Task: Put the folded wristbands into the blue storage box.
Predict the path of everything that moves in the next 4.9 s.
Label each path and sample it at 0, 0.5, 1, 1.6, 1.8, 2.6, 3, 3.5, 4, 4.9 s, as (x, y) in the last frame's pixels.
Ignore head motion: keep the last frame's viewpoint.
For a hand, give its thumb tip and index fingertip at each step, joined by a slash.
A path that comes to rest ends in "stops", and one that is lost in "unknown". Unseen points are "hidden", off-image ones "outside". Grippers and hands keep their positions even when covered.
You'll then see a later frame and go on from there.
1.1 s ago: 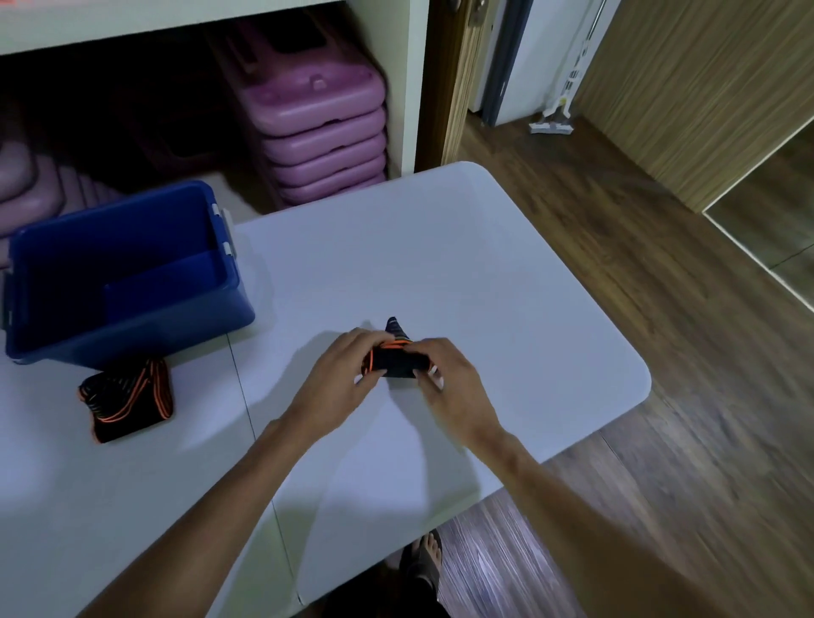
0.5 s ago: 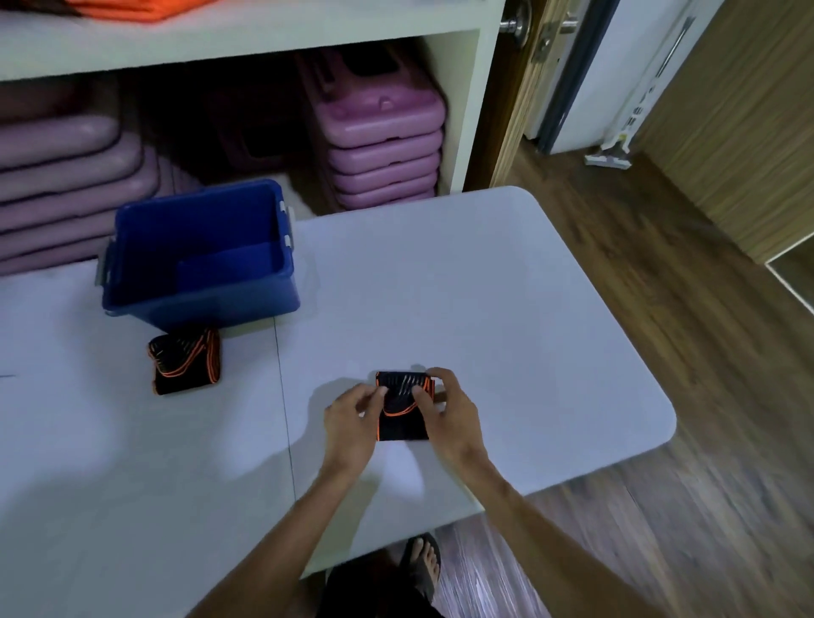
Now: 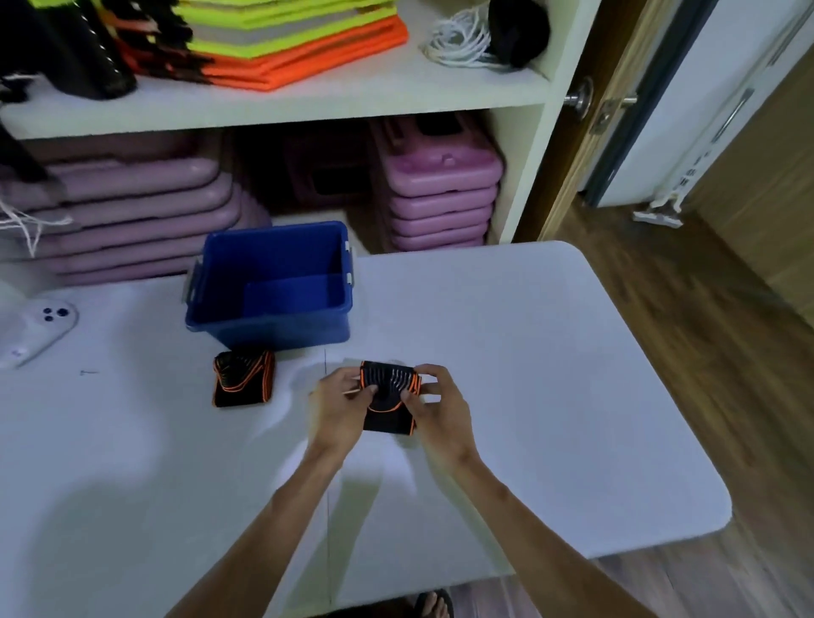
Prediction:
black wristband with orange trim: (388, 396) (251, 260) (267, 279) (253, 287) stops
black wristband with orange trim: (243, 377) (243, 377) (243, 377) (243, 377) (243, 377) (236, 378) (207, 325) (287, 275) (286, 277) (194, 202)
left hand: (372, 388)/(374, 376) (237, 250)/(236, 249) (250, 277)/(245, 263) (197, 266)/(202, 256) (176, 294)/(179, 284) (222, 380)/(226, 367) (202, 330)/(195, 306) (218, 261)/(197, 241) (220, 260)/(203, 244) outside
right hand: (407, 392)/(415, 373) (267, 248)/(277, 237) (276, 284)/(282, 272) (272, 280)/(279, 267) (266, 265)/(276, 256) (244, 366)/(258, 363) (232, 328)/(247, 311) (312, 271)/(324, 256) (315, 278)/(317, 272) outside

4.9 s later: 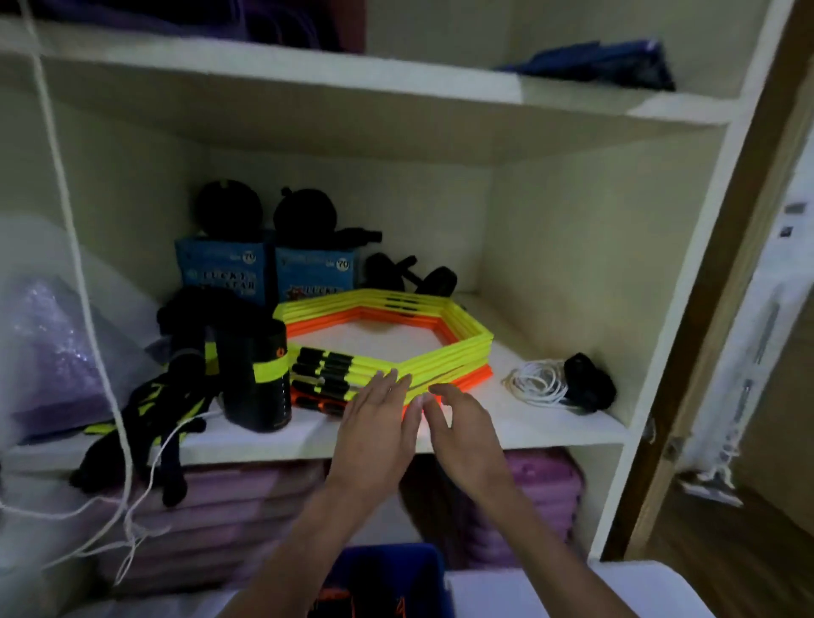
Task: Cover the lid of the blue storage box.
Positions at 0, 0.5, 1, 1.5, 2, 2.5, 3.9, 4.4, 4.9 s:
blue box lid with black handle: (598, 66) (598, 66) (575, 57) (586, 78) (472, 264) outside stops
left hand: (420, 399)/(411, 374) outside (555, 29)/(525, 32) (549, 45)/(527, 54) (435, 233)/(421, 186) (341, 594)/(328, 563) (325, 582)/(279, 595) (323, 591)/(286, 568) (338, 595)/(317, 559)
right hand: (425, 392)/(428, 383) outside (602, 51)/(607, 40) (622, 55)/(634, 64) (527, 248)/(532, 213) (413, 593)/(417, 556) (385, 587)/(398, 545) (383, 589)/(396, 549) (406, 587)/(444, 587)

